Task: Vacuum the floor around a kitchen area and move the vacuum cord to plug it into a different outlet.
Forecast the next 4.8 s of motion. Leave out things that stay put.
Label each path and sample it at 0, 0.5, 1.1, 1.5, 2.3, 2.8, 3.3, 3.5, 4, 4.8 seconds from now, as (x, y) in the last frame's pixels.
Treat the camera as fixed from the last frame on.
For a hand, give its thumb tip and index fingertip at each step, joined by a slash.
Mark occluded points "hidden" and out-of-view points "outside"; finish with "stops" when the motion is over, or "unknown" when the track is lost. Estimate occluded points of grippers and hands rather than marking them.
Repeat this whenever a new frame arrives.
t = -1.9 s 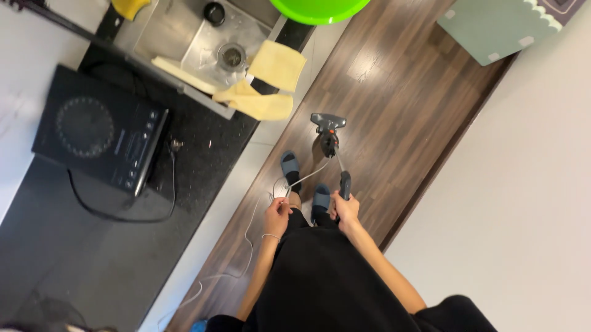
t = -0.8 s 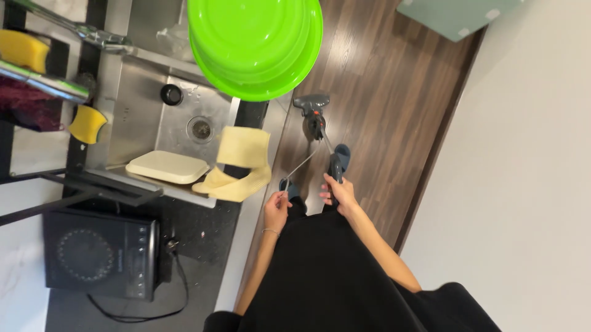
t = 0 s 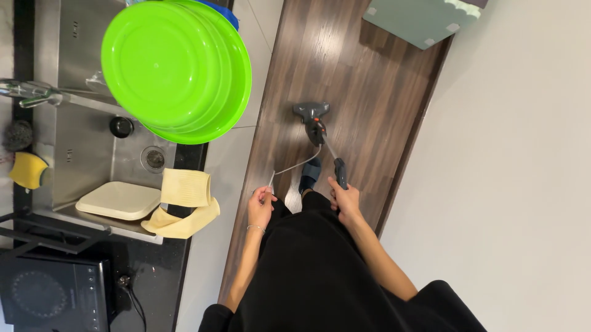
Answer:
black stick vacuum cleaner: (318, 135) (322, 91) (349, 152) (362, 101) (373, 136) (420, 142) (435, 195) (438, 196) (453, 155) (449, 108)
gray vacuum power cord: (284, 171) (284, 141) (299, 154) (312, 113) (326, 119) (358, 132) (381, 193) (379, 207) (389, 175) (380, 115)
left hand: (270, 189)/(272, 189) (269, 186)/(271, 184) (267, 163)/(270, 160) (285, 139)/(288, 139) (301, 115)/(302, 118) (317, 137)/(318, 139) (360, 188)/(360, 188) (358, 196)/(358, 196) (354, 188)/(355, 187) (342, 126)/(344, 126)
right hand: (330, 179)/(336, 188) (321, 140)/(327, 150) (346, 198)/(347, 205) (358, 142)/(359, 149) (353, 194)/(349, 201) (401, 202)/(399, 212) (430, 259)/(430, 268) (433, 253)/(433, 262) (444, 196)/(443, 203) (465, 161)/(469, 169)

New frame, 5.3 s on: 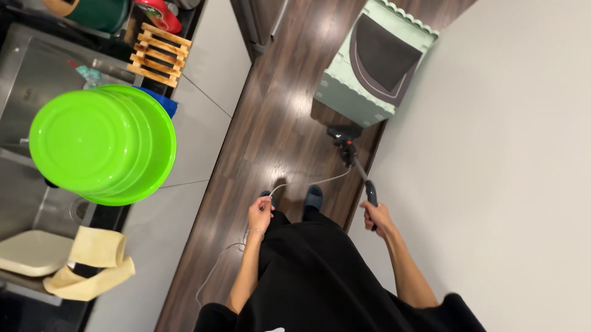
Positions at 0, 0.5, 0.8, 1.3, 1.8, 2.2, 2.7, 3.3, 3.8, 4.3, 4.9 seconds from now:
black stick vacuum cleaner: (350, 155) (311, 134) (286, 87) (253, 26) (256, 34) (266, 27) (266, 40) (256, 50) (250, 74) (242, 83) (279, 69)
gray vacuum power cord: (295, 184) (281, 177) (267, 136) (227, 87) (233, 90) (247, 95) (266, 108) (265, 117) (270, 134) (245, 129) (262, 92)
left hand: (269, 199)/(272, 199) (260, 190)/(263, 189) (253, 163)/(256, 162) (220, 123)/(224, 125) (225, 116)/(228, 117) (248, 133)/(249, 134) (263, 136)/(266, 136) (262, 149)/(264, 148) (261, 151)/(263, 150) (250, 141)/(251, 140) (281, 111)/(278, 114)
right hand: (362, 205)/(369, 209) (342, 179)/(351, 180) (310, 130)/(317, 131) (268, 73)/(277, 75) (278, 78)/(285, 81) (296, 68)/(304, 69) (313, 63)/(319, 61) (311, 59)/(317, 55) (303, 85)/(307, 81) (294, 101)/(301, 103) (296, 109)/(298, 117)

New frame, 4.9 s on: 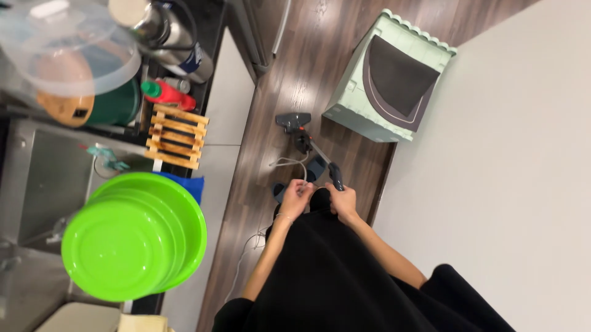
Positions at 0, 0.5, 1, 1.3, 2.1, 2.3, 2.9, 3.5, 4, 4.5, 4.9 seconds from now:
black stick vacuum cleaner: (305, 142) (313, 70) (318, 40) (314, 48) (312, 68) (316, 81) (326, 79) (345, 84) (356, 54) (342, 62) (363, 45)
gray vacuum power cord: (288, 163) (295, 103) (303, 72) (295, 72) (293, 92) (296, 105) (301, 104) (308, 94) (323, 71) (308, 65) (308, 46)
mint green pet house with gray mat: (392, 80) (392, 80) (392, 80) (392, 80) (380, 123) (375, 151) (345, 194) (345, 205) stops
left hand: (311, 186)/(306, 184) (313, 117)/(302, 116) (323, 96)/(309, 88) (316, 106)/(304, 92) (296, 130)/(290, 114) (290, 141)/(288, 124) (293, 138)/(293, 119) (293, 127)/(302, 111) (314, 101)/(311, 87) (299, 94)/(297, 93) (281, 56)/(278, 61)
right hand: (327, 185)/(330, 193) (317, 124)/(308, 130) (334, 112)/(322, 115) (338, 117)/(336, 119) (353, 132)/(351, 135) (348, 174)/(347, 174) (329, 215)/(337, 226) (320, 138)/(325, 135) (322, 104)/(312, 108) (323, 102)/(320, 107) (350, 82)/(346, 90)

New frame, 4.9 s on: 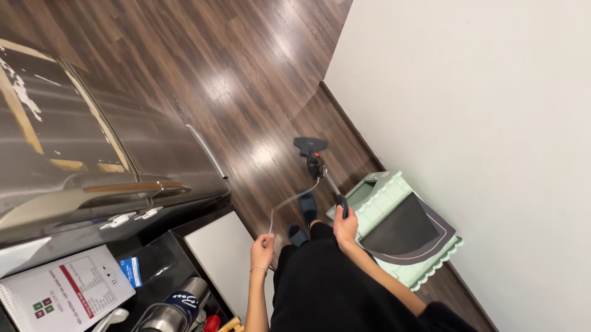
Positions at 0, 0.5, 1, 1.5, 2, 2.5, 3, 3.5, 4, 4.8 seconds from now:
black stick vacuum cleaner: (318, 168) (322, 96) (332, 90) (318, 86) (299, 114) (294, 99) (278, 107) (261, 100) (228, 104) (231, 140)
gray vacuum power cord: (281, 206) (288, 157) (296, 144) (283, 140) (266, 153) (277, 154) (261, 154) (270, 151) (265, 155) (263, 184)
left hand: (273, 237)/(273, 240) (273, 198)/(275, 202) (272, 169)/(274, 174) (261, 170)/(264, 174) (255, 181)/(258, 185) (263, 181)/(265, 187) (250, 182)/(252, 186) (262, 172)/(267, 176) (284, 179)/(289, 182) (282, 206)/(287, 206)
right hand: (339, 206)/(340, 208) (348, 133)/(354, 132) (361, 128)/(365, 129) (351, 120)/(354, 121) (325, 148)/(331, 152) (327, 144)/(329, 146) (319, 131)/(323, 131) (312, 95)/(316, 96) (281, 100)/(281, 98) (274, 109)/(278, 108)

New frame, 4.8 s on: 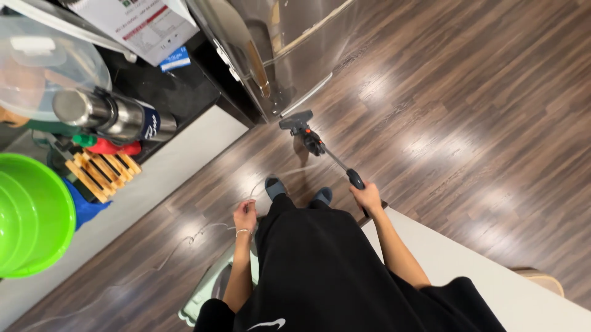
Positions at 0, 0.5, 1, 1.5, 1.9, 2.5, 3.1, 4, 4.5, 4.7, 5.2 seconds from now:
black stick vacuum cleaner: (315, 144) (343, 149) (398, 73) (422, 66) (429, 28) outside outside outside outside outside outside
gray vacuum power cord: (274, 176) (284, 158) (337, 109) (378, 93) (393, 67) (401, 22) outside outside (406, 1) (409, 7) (420, 27)
left hand: (253, 200)/(254, 203) (260, 176)/(260, 179) (310, 140)/(309, 143) (363, 96)/(360, 100) (379, 64)/(375, 69) (394, 33)/(390, 41) (409, 15)/(407, 23) (389, 5)/(386, 13) (410, 30)/(407, 33) (409, 33)/(407, 37) (400, 30)/(398, 34)
right hand: (351, 187)/(353, 189) (356, 188)/(355, 194) (397, 113)/(397, 114) (427, 106)/(432, 112) (445, 66)/(449, 70) (463, 10)/(457, 11) outside outside outside outside (485, 15)/(487, 26)

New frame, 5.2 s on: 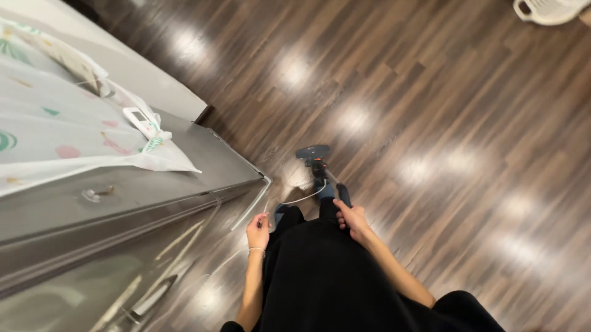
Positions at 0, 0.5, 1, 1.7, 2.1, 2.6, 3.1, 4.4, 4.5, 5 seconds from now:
black stick vacuum cleaner: (319, 172) (319, 165) (333, 255) (360, 317) outside outside outside outside outside (419, 286)
gray vacuum power cord: (289, 203) (277, 204) (291, 251) (307, 299) (309, 315) (339, 306) (336, 302) (387, 324) (378, 310) (347, 281)
left hand: (266, 216)/(268, 215) (250, 240)/(252, 240) (269, 251)/(272, 251) (272, 303)/(274, 301) (281, 302)/(283, 300) (288, 300)/(289, 299) (303, 283)/(305, 282) (350, 308)/(348, 305) (342, 296)/(339, 293) (318, 276)/(316, 274)
right hand: (335, 200)/(341, 209) (324, 213)/(325, 224) (320, 310)/(315, 322) outside outside outside outside outside outside outside

